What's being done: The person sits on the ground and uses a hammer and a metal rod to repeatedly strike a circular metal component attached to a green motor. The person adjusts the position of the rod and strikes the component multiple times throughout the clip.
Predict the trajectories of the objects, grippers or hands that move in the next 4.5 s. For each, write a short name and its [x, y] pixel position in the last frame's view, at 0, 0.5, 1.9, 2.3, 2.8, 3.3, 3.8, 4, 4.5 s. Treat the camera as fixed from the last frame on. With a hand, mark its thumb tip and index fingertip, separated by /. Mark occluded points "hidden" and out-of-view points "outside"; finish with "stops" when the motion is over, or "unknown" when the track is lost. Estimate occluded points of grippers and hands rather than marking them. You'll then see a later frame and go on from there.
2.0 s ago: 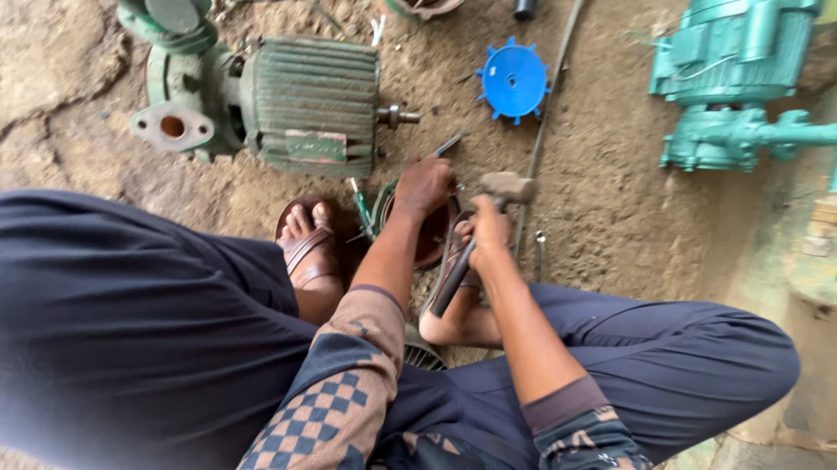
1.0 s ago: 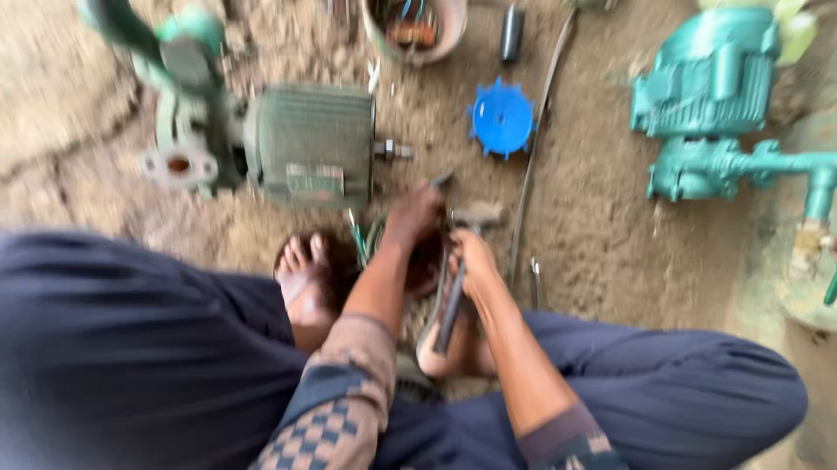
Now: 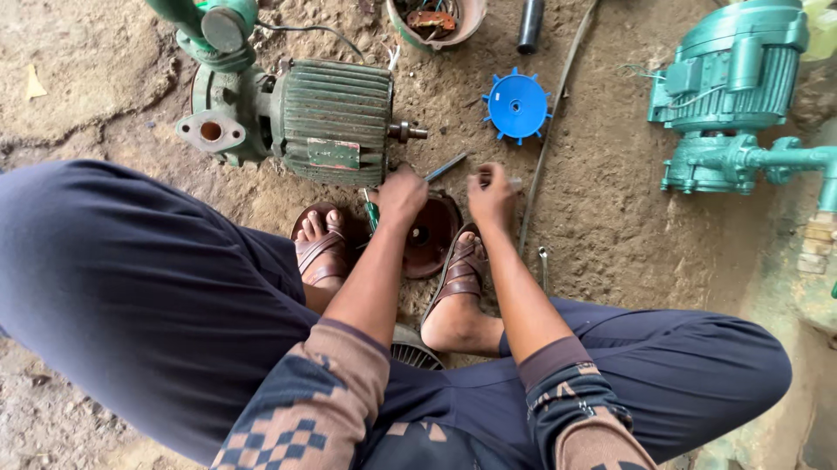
steel chisel rod: [432, 175] [444, 186] [514, 162] [560, 165] [524, 167] [523, 212] [478, 200] [491, 199] [485, 198]
round rusty motor end cover: [421, 234] [421, 234] [436, 200] [436, 198] [432, 196] [429, 197] [420, 204] [423, 205] [423, 211]
left hand: [419, 185]/[412, 182] [426, 207]/[420, 213] [449, 250]/[434, 255] [460, 217]/[470, 182] [448, 208]/[456, 183] [444, 205]/[450, 200] [404, 222]/[373, 230] [400, 208]/[377, 210] [429, 206]/[418, 196]
right hand: [475, 178]/[483, 172] [435, 166]/[438, 185] [510, 159]/[508, 163] [559, 160]/[554, 159] [521, 169]/[523, 164] [513, 196]/[523, 208] [453, 190]/[478, 198] [464, 197]/[482, 206] [472, 201]/[483, 201]

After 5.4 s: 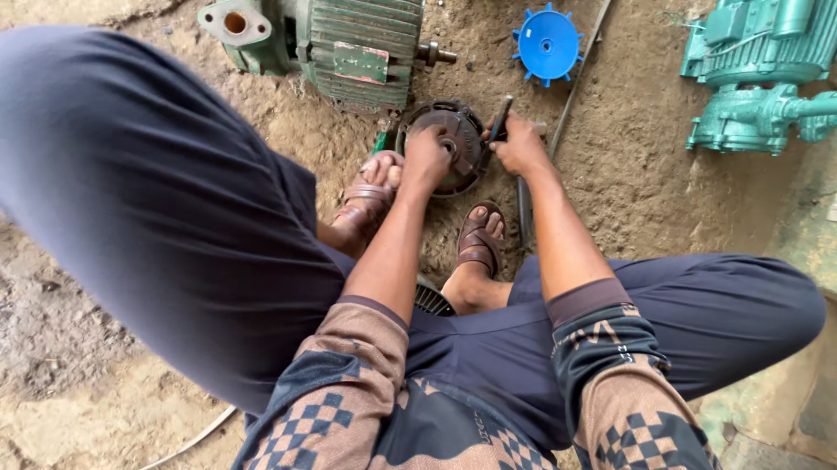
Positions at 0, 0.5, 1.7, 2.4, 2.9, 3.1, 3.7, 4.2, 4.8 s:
metal-handled hammer: [524, 196] [524, 196] [600, 181] [642, 222] [636, 219] [636, 214] [633, 209] [607, 205] [597, 190]
steel chisel rod: [498, 128] [521, 135] [526, 173] [522, 174] [525, 174] [523, 175] [522, 176] [528, 177] [510, 176]
left hand: [437, 145]/[442, 128] [530, 125]/[526, 117] [566, 170]/[558, 168] [564, 169]/[551, 178] [568, 168]/[552, 176] [569, 169]/[549, 179] [568, 172]/[547, 181] [558, 169]/[548, 177] [543, 170]/[539, 170]
right hand: [492, 146]/[493, 127] [517, 151]/[519, 136] [595, 162]/[593, 170] [649, 195]/[640, 208] [641, 189]/[634, 201] [640, 183]/[632, 196] [631, 181]/[627, 192] [613, 166]/[597, 189] [603, 146]/[590, 168]

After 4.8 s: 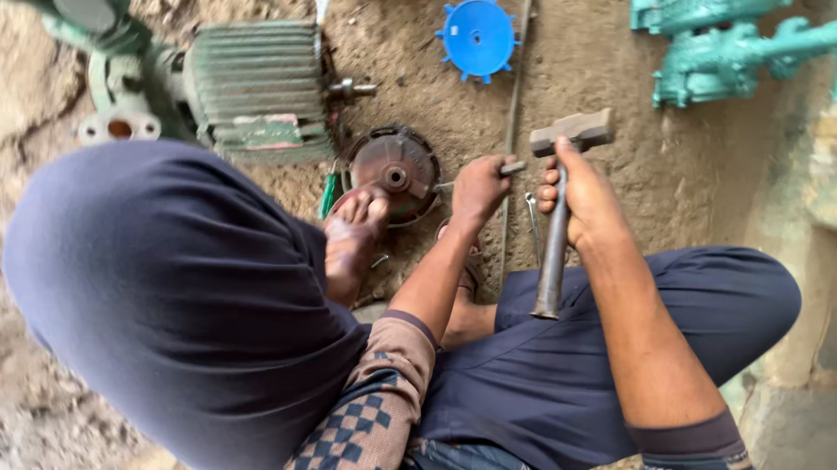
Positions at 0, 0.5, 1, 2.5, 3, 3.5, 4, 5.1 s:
metal-handled hammer: [560, 198] [564, 192] [569, 183] [615, 178] [586, 184] [583, 196] [576, 195] [537, 189]
left hand: [514, 165]/[510, 165] [516, 153]/[508, 162] [514, 157]/[513, 157] [529, 157]/[514, 164] [502, 165]/[500, 168] [511, 174]/[508, 177] [513, 169]/[510, 174] [510, 193]/[495, 193]
right hand: [566, 135]/[557, 161] [564, 136]/[556, 159] [563, 127]/[554, 157] [622, 120]/[615, 141] [582, 133]/[580, 152] [572, 145]/[574, 164] [563, 147]/[567, 165] [521, 203]/[538, 195]

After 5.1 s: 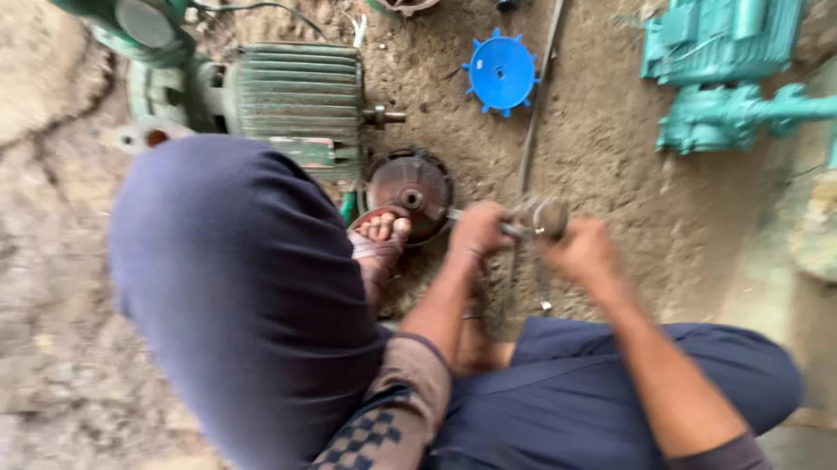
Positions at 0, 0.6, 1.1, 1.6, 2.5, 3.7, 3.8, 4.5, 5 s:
metal-handled hammer: [556, 235] [608, 245] [602, 246] [580, 253] [623, 245] [603, 240] [601, 244] [579, 252] [598, 249]
steel chisel rod: [488, 223] [491, 220] [488, 217] [494, 208] stops
left hand: [523, 233]/[507, 231] [521, 216]/[507, 224] [518, 212]/[508, 217] [515, 203]/[512, 206] [515, 204]/[510, 207] [521, 206]/[516, 205] [519, 206]/[514, 204] [517, 203]/[512, 211] [513, 209]/[508, 214]
right hand: [541, 248]/[555, 240] [576, 232]/[593, 222] [565, 234]/[580, 245] [577, 210]/[572, 235] [643, 188]/[615, 223] [608, 184]/[594, 211] [606, 185]/[592, 212] [573, 199]/[567, 226] [598, 210]/[597, 224]

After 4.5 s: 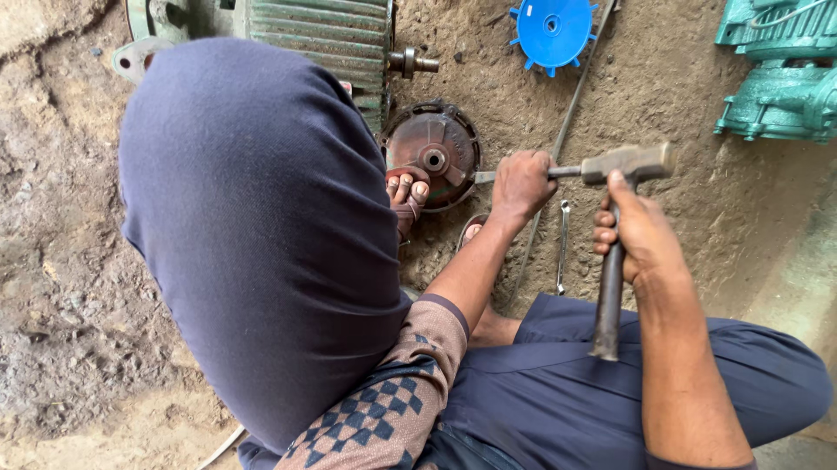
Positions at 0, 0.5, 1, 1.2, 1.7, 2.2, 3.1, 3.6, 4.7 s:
metal-handled hammer: [617, 230] [638, 228] [638, 215] [634, 219] [627, 221] [606, 232] [650, 220] [661, 191] [601, 214]
steel chisel rod: [526, 175] [525, 171] [537, 170] [529, 171] [531, 169] [522, 171] [525, 160] [528, 157] [511, 156]
left hand: [552, 169]/[546, 178] [547, 176]/[541, 180] [556, 166]/[550, 175] [552, 167]/[548, 173] [550, 169]/[545, 168] [549, 176]/[541, 177] [555, 141]/[545, 155] [557, 147]/[548, 155] [532, 147]/[527, 153]
right hand: [622, 169]/[609, 199] [647, 185]/[643, 201] [654, 152]/[635, 183] [649, 160]/[632, 187] [625, 163]/[613, 194] [600, 189]/[606, 213] [650, 160]/[641, 190] [651, 136]/[643, 169] [583, 185]/[579, 190]

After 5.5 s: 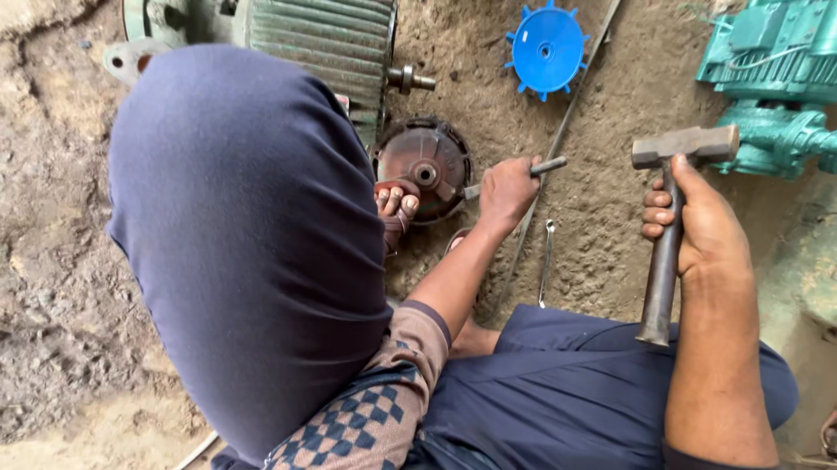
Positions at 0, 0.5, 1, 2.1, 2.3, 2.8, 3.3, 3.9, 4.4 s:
metal-handled hammer: [672, 215] [617, 221] [743, 208] [599, 217] [703, 190] [603, 197] [581, 217] stops
steel chisel rod: [515, 178] [512, 181] [514, 187] [501, 182] [504, 187] [511, 182] [515, 80] [361, 235] [457, 246]
round rusty motor end cover: [424, 172] [424, 172] [424, 172] [424, 172] [424, 172] [424, 172] [424, 172] [435, 189] hidden
left hand: [539, 162]/[531, 172] [536, 165]/[526, 189] [536, 180]/[532, 186] [527, 163]/[521, 176] [527, 168]/[516, 183] [532, 159]/[531, 163] [554, 54]/[532, 118] [405, 216]/[412, 261] [492, 260]/[476, 271]
right hand: [680, 159]/[662, 184] [607, 166]/[600, 196] [815, 171]/[762, 188] [580, 166]/[582, 197] [734, 121]/[694, 163] [586, 159]/[598, 170] [497, 171]/[507, 162] [446, 155]/[462, 172] [489, 147]/[506, 138]

